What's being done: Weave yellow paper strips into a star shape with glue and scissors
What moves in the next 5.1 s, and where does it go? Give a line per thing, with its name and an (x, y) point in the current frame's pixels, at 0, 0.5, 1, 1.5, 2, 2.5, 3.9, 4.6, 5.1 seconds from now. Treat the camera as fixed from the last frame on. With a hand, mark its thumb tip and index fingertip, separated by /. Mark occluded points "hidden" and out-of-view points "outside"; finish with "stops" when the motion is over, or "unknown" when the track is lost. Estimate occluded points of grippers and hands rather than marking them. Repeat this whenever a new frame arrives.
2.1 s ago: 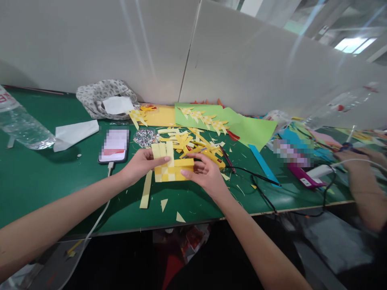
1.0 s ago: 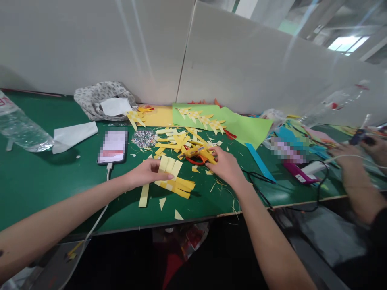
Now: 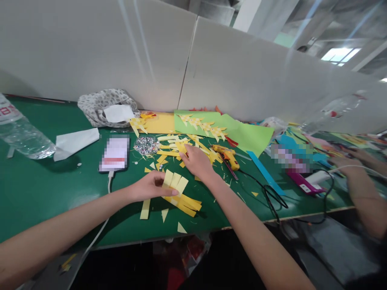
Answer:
woven yellow paper strip piece: (177, 194) (177, 195) (173, 179) (175, 182) (171, 171) (168, 165) (168, 169) (172, 175) (173, 178)
scissors with red and yellow handles: (191, 159) (189, 156) (196, 154) (203, 147) (203, 149) (198, 168) (190, 181) (193, 181) (188, 180)
left hand: (177, 195)/(179, 191) (177, 196)/(181, 192) (173, 176)/(175, 172) (174, 178)/(175, 175) (172, 177)/(172, 163) (166, 165)/(166, 162) (166, 166)/(164, 162) (170, 174)/(169, 166) (169, 174)/(166, 168)
right hand: (180, 154)/(182, 147) (195, 158)/(192, 154) (203, 158)/(208, 159) (202, 151)/(207, 147) (195, 154)/(204, 148) (194, 177)/(206, 165) (192, 189)/(201, 179) (193, 187)/(202, 175) (187, 187)/(196, 173)

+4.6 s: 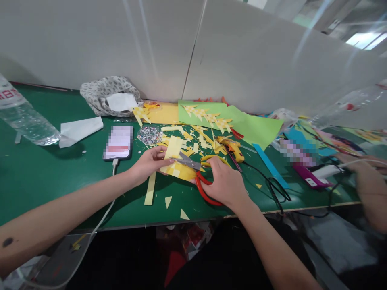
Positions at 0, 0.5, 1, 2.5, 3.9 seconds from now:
right hand: (197, 176)/(206, 165) (192, 175)/(201, 162) (188, 175)/(198, 163) (189, 178)/(199, 168) (188, 178)/(199, 169)

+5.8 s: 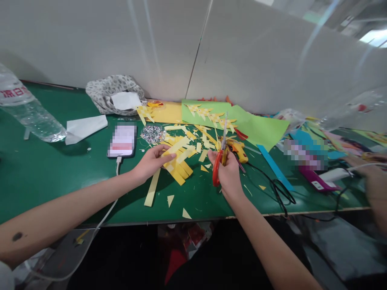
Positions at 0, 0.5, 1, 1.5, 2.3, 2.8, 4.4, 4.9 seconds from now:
woven yellow paper strip piece: (177, 162) (172, 153) (177, 163) (177, 164) (176, 163) (177, 164) (180, 173) (180, 175)
scissors with red and yellow handles: (223, 149) (201, 161) (195, 165) (196, 165) (195, 165) (196, 166) hidden (202, 158)
left hand: (176, 156)/(172, 154) (172, 150)/(169, 148) (178, 158)/(176, 154) (178, 160)/(176, 155) (179, 160)/(176, 156) (178, 160)/(177, 155) (184, 167)/(181, 165) (184, 170)/(181, 167)
right hand: (209, 154)/(215, 154) (195, 169)/(208, 163) (189, 172)/(202, 164) (189, 173)/(201, 163) (187, 174)/(202, 168) (188, 175)/(202, 169) unknown

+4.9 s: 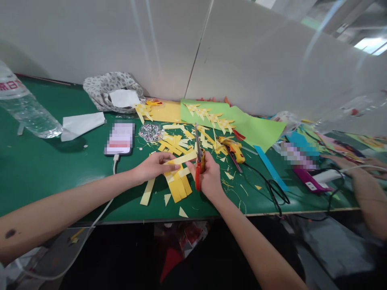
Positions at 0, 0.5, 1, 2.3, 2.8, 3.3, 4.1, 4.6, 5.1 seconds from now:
woven yellow paper strip piece: (177, 173) (173, 155) (175, 161) (174, 162) (174, 163) (168, 149) (160, 140) (164, 145) (163, 144)
scissors with red and yellow handles: (200, 157) (207, 154) (192, 162) (190, 163) (213, 150) (205, 155) (193, 162) stops
left hand: (181, 169)/(178, 166) (171, 149)/(170, 148) (174, 152)/(172, 151) (175, 155)/(172, 155) (175, 154)/(172, 156) (172, 153)/(166, 143) (165, 142)/(162, 138) (171, 150)/(169, 145) (169, 148)/(169, 145)
right hand: (188, 163)/(196, 162) (198, 159)/(208, 156) (188, 169)/(199, 165) (186, 170)/(198, 167) (200, 154)/(205, 160) unknown

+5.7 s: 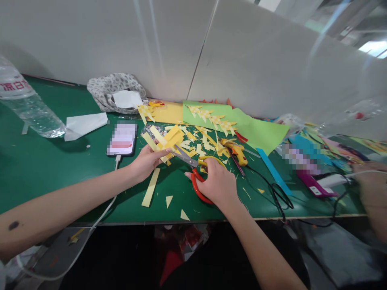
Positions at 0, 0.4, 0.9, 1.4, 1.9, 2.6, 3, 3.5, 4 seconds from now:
woven yellow paper strip piece: (164, 146) (165, 146) (169, 148) (171, 152) stops
left hand: (172, 150)/(170, 138) (173, 150)/(171, 144) (175, 154)/(174, 152) (177, 158)/(178, 151) (176, 155)/(177, 151) stops
right hand: (191, 171)/(203, 165) (190, 172)/(203, 167) (190, 172)/(203, 166) (185, 173)/(200, 167) (186, 174)/(200, 170) stops

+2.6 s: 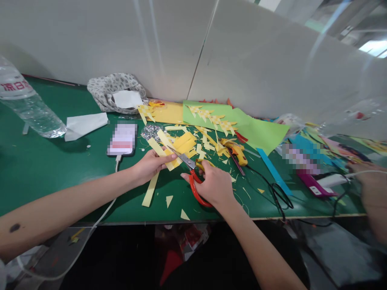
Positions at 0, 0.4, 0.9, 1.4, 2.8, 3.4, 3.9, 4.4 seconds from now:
woven yellow paper strip piece: (171, 152) (171, 153) (171, 152) (171, 152) (179, 164) stops
scissors with red and yellow handles: (193, 166) (193, 167) (193, 166) (192, 165) (211, 154) (202, 158) (218, 152) (203, 158)
left hand: (177, 156)/(179, 150) (177, 156)/(178, 152) (177, 156)/(178, 151) (177, 154)/(179, 150) (183, 170)/(176, 161) (182, 173)/(178, 165) (182, 170)/(177, 161) (183, 169)/(178, 162)
right hand: (186, 174)/(201, 173) (186, 174)/(201, 173) (186, 174)/(201, 173) (187, 173)/(201, 173) (193, 165)/(205, 161) (188, 168)/(197, 160) (201, 160)/(212, 157) (189, 169)/(200, 164)

